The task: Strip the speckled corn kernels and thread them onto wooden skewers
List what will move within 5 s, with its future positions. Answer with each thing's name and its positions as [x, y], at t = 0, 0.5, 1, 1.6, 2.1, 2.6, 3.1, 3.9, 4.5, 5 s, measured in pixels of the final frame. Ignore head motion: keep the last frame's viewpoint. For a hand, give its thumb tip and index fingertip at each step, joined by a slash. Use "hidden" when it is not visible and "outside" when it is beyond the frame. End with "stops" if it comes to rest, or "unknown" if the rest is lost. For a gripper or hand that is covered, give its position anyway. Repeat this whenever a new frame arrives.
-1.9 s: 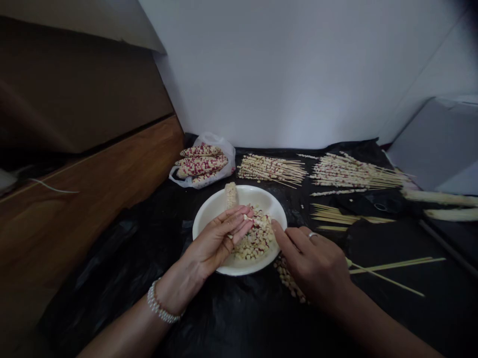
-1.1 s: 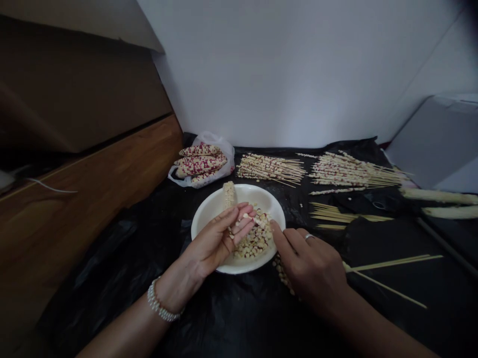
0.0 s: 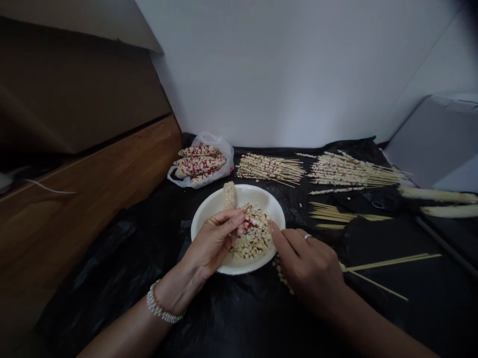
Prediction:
wooden skewer with corn kernels: [264, 228] [266, 226] [264, 225] [264, 225] [265, 227] [264, 227] [267, 238] [259, 249] [272, 237] [283, 211]
left hand: [245, 216]/[246, 212] [240, 214]/[241, 207] [242, 214]/[245, 208] [240, 215]/[242, 208] [241, 216]/[242, 209] [244, 218]/[247, 212] [223, 204]/[224, 198] [210, 202]/[213, 201] [251, 207]/[259, 211] [248, 202]/[272, 206]
right hand: [283, 241]/[271, 223] [286, 239]/[271, 222] [285, 239]/[270, 222] [283, 239]/[269, 224] [284, 242]/[270, 225] [279, 243]/[267, 227] [273, 244]/[276, 217] [267, 257]/[277, 275] [278, 244]/[283, 259] [288, 224]/[295, 239]

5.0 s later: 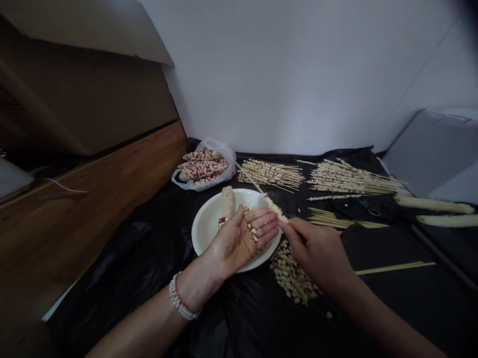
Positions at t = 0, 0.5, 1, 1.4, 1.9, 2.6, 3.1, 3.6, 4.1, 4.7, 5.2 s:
wooden skewer with corn kernels: [279, 214] [301, 200] [301, 199] [291, 209] [279, 212] [279, 225] [275, 227] [277, 220] [272, 221] stops
left hand: [247, 205]/[269, 209] [306, 244]/[305, 214] [288, 231]/[293, 205] [240, 195]/[246, 190] [257, 214]/[262, 206] [264, 249]/[265, 250] [262, 234]/[256, 246] [239, 211]/[239, 213] [243, 214]/[247, 206] stops
right hand: [283, 226]/[290, 241] [304, 210]/[307, 225] [305, 210]/[305, 223] [302, 217]/[296, 207] [287, 223]/[278, 212] [277, 228]/[271, 225] [275, 229]/[272, 236] [279, 226]/[274, 218] [284, 233]/[273, 219] [285, 236]/[269, 218] [285, 234]/[269, 217]

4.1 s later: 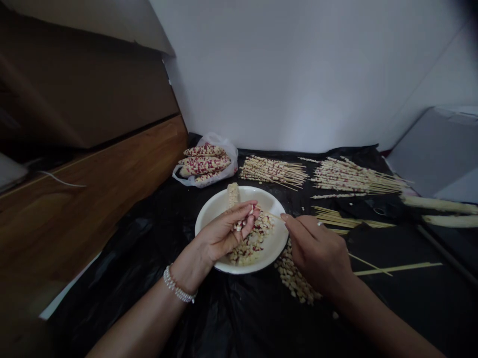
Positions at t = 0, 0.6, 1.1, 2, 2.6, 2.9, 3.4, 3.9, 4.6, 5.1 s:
handful of corn kernels: [240, 226] [240, 226] [239, 227] [240, 228] [242, 230] [248, 233] [241, 228] stops
left hand: [250, 211]/[254, 203] [252, 211]/[254, 204] [250, 211]/[251, 203] [256, 213]/[255, 203] [259, 218]/[259, 208] [261, 222]/[264, 212] [253, 220]/[255, 205] stops

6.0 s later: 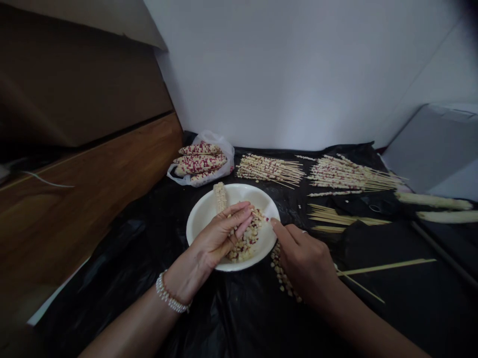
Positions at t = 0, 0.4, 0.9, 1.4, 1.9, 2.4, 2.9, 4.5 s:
wooden skewer with corn kernels: [270, 221] [267, 222] [268, 221] [281, 237] [277, 224] [288, 222] [306, 221] [300, 214]
white bowl: [233, 227] [233, 227] [233, 227] [240, 232] [241, 232] [245, 233] [266, 232] [263, 232]
left hand: [248, 216]/[247, 205] [257, 219]/[253, 211] [237, 213]/[244, 205] [245, 219]/[250, 208] [245, 214]/[250, 207] [237, 207]/[241, 204] [238, 208]/[245, 205] [230, 203]/[235, 199]
right hand: [285, 239]/[271, 222] [282, 240]/[269, 224] [277, 230]/[270, 236] [283, 238]/[287, 254] [284, 232]/[276, 226] [288, 225]/[285, 233] [303, 224]/[297, 221] [298, 217]/[291, 213]

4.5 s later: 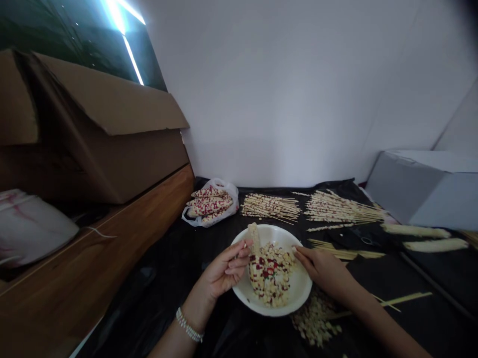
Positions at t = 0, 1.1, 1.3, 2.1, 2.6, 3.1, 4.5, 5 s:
wooden skewer with corn kernels: [299, 252] [296, 248] [304, 238] [280, 218] [276, 222] [279, 224] stops
white bowl: [271, 270] [265, 259] stops
left hand: [244, 246]/[247, 243] [246, 221]/[250, 220] [257, 217]/[262, 213] [265, 212]/[266, 211] [264, 211]/[267, 213] [266, 213]/[268, 213] [269, 226]/[271, 219] [267, 218]/[269, 217]
right hand: [297, 255]/[293, 251] [295, 249]/[290, 245] [307, 242]/[302, 239] [287, 224]/[281, 231] [283, 227]/[279, 236] [286, 229]/[280, 235] [292, 234]/[282, 226] [293, 233]/[281, 225]

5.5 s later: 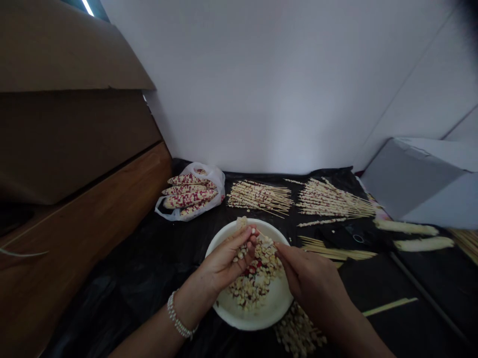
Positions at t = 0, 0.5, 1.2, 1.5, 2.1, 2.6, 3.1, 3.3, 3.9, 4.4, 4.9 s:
wooden skewer with corn kernels: [273, 246] [272, 247] [270, 247] [270, 247] [270, 248] [270, 247] [270, 247] [271, 247] [270, 248] [280, 257] [280, 256]
left hand: [252, 230]/[254, 228] [253, 232]/[254, 228] [252, 229]/[254, 223] [253, 231]/[255, 226] [253, 231]/[256, 227] [256, 235]/[258, 231] [255, 234]/[256, 230] [256, 235]/[258, 232] [260, 238]/[261, 238] [227, 214]/[227, 212] [225, 214]/[226, 212]
right hand: [288, 259]/[273, 250] [286, 259]/[272, 252] [284, 260]/[271, 255] [284, 260]/[272, 257] [282, 262]/[271, 258] [283, 262]/[271, 257] [282, 260]/[272, 257] [284, 260]/[272, 255] [279, 260]/[270, 258] [284, 267]/[285, 268] [284, 262]/[284, 277]

